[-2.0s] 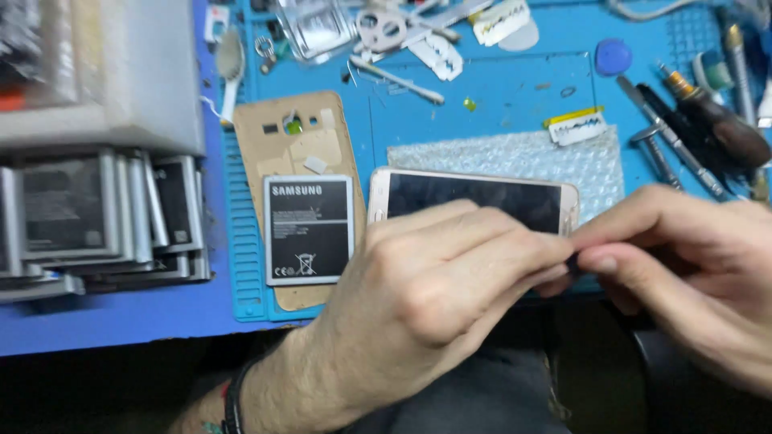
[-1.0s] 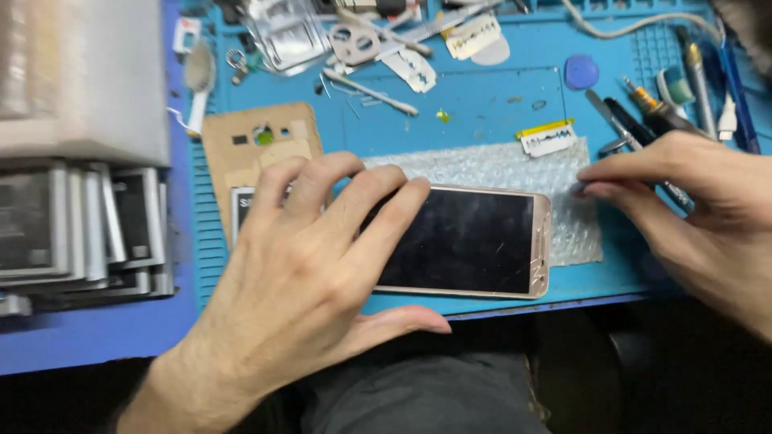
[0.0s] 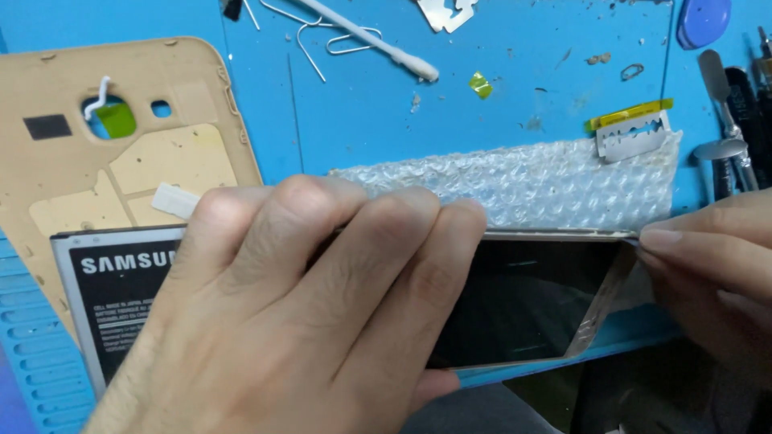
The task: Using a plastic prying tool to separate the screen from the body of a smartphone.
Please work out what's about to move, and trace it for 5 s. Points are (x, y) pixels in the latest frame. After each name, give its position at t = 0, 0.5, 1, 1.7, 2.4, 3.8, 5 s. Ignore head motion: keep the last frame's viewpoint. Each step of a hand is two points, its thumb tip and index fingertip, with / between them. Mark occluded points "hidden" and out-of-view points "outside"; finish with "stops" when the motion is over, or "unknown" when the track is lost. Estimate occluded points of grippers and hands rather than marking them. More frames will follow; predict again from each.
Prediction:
left hand: (510, 352)/(495, 155) (494, 358)/(470, 165) (501, 367)/(477, 176) (474, 372)/(447, 192) (484, 366)/(464, 188) (476, 368)/(464, 197) (467, 369)/(461, 207)
right hand: (653, 288)/(638, 226) (662, 263)/(646, 211) (661, 250)/(630, 196) (629, 232)/(610, 195) (630, 213)/(616, 199) (636, 211)/(621, 197) (625, 215)/(601, 198)

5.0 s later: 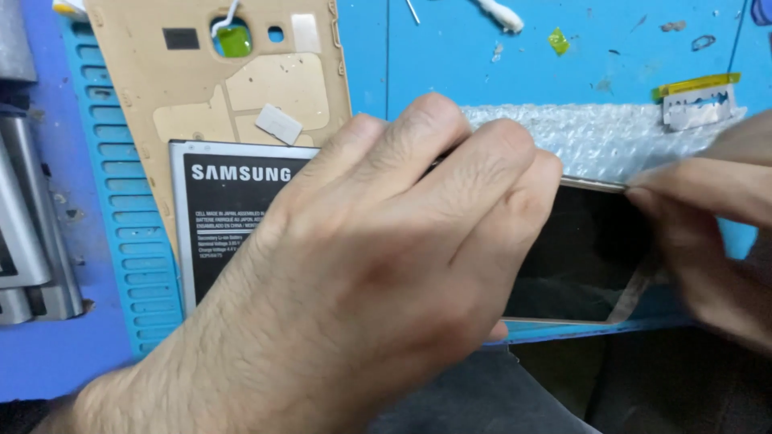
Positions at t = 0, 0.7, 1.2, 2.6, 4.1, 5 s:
gold smartphone with cracked screen: (509, 246) (508, 245) (513, 247) (524, 253) (524, 248) (670, 403)
left hand: (498, 329)/(519, 156) (494, 329)/(523, 161) (499, 325)/(533, 153) (506, 351)/(567, 169) (496, 358)/(564, 173) (663, 402)/(706, 371)
right hand: (661, 198)/(638, 182) (658, 194)/(644, 179) (678, 211)/(660, 191) (660, 186)/(662, 173) (622, 185)/(625, 171) (679, 204)/(676, 149)

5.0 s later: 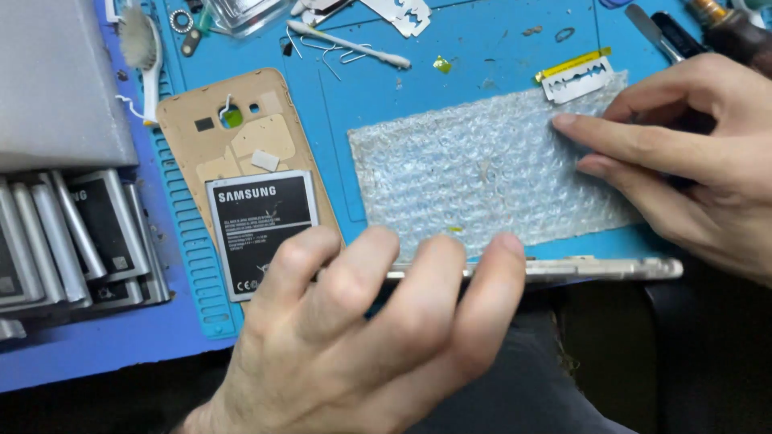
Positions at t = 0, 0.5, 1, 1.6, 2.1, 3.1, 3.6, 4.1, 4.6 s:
gold smartphone with cracked screen: (489, 270) (484, 329) (500, 301) (467, 187) (460, 191) (463, 190) (459, 189) (461, 190) (466, 189)
small thin blue plastic pry tool: hidden hidden (607, 125) (641, 147) (629, 149) (649, 147) (648, 141) hidden hidden
left hand: (484, 270)/(508, 245) (463, 385)/(483, 344) (469, 273)/(481, 278) (468, 272)/(479, 108) (466, 234)/(471, 111) (468, 239)/(454, 123) (451, 256)/(429, 150) (449, 266)/(423, 159) (472, 251)/(454, 128)
right hand: (587, 154)/(565, 111) (589, 154)/(614, 151) (621, 123)/(614, 130) (658, 158)/(640, 147) (661, 175)/(634, 144) (682, 178)/(645, 150) (704, 165)/(662, 135) (644, 135)/(627, 121) (608, 127)/(601, 120)

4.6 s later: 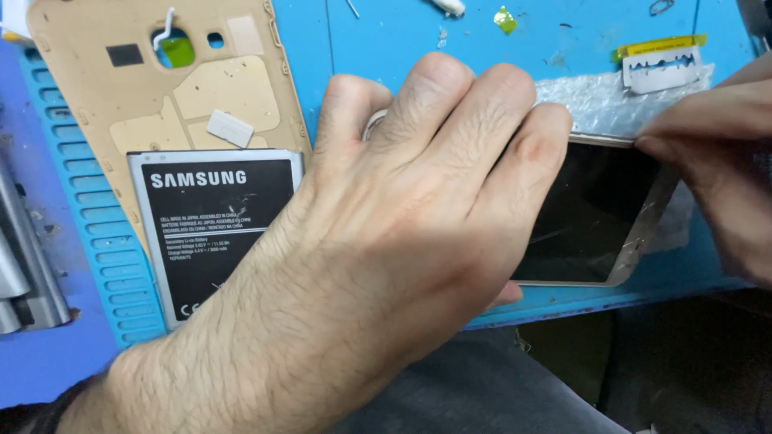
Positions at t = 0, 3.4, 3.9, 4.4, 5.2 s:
gold smartphone with cracked screen: (515, 205) (528, 215) (524, 210) (520, 218) (516, 218)
left hand: (498, 272)/(533, 129) (524, 296)/(523, 156) (516, 282)/(599, 43) (524, 287)/(587, 67) (520, 294)/(569, 61)

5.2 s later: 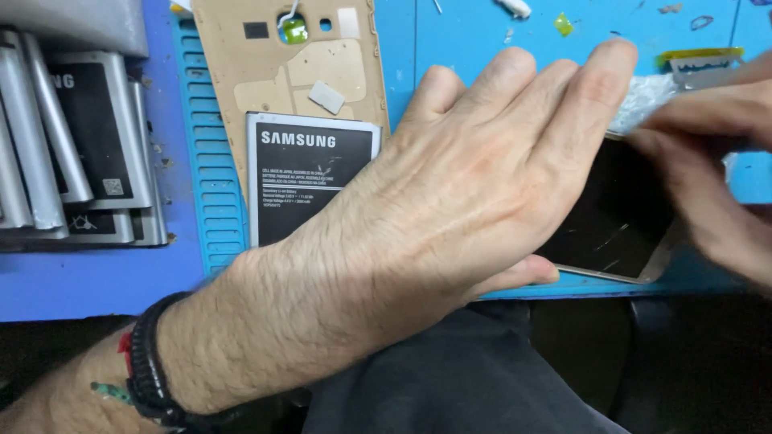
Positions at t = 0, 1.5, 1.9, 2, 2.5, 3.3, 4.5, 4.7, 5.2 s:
gold smartphone with cracked screen: (552, 195) (561, 192) (564, 193) (570, 195) (564, 195) (561, 197) (553, 195) (572, 203) (664, 207)
left hand: (547, 275)/(616, 48) (554, 281)/(633, 39) (561, 271)/(537, 89) (562, 277)/(527, 99) (565, 270)/(507, 116) (566, 265)/(508, 111) (516, 272)/(489, 125) (511, 277)/(503, 130) (546, 306)/(557, 132)

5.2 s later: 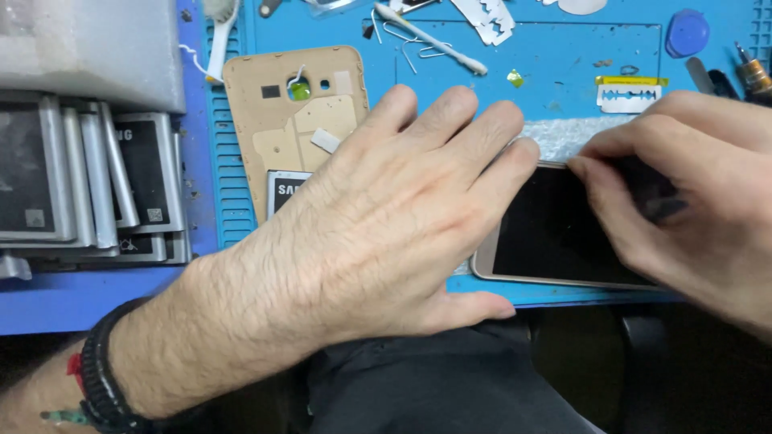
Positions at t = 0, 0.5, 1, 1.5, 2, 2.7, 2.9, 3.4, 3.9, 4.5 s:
gold smartphone with cracked screen: (597, 224) (599, 221) (592, 218) (577, 218) (573, 212) (572, 213) (575, 212) (577, 214) (576, 217) (579, 219)
small thin blue plastic pry tool: hidden hidden hidden hidden (658, 174) (643, 176) (641, 174) (684, 179) (630, 169) (629, 175)
left hand: (508, 314)/(496, 165) (502, 282)/(530, 147) (509, 280)/(510, 150) (504, 282)/(513, 151) (505, 275)/(514, 134) (503, 283)/(513, 138) (502, 283)/(510, 144) (503, 276)/(507, 150) (501, 283)/(512, 156) (499, 285)/(517, 146)
right hand: (575, 149)/(586, 154) (596, 173)/(600, 148) (617, 183)/(622, 151) (598, 176)/(598, 148) (680, 211)/(660, 168) (666, 229)/(650, 172) (652, 176)/(653, 160) (704, 196)/(692, 168) (645, 184)/(645, 149) (645, 180)/(641, 165)

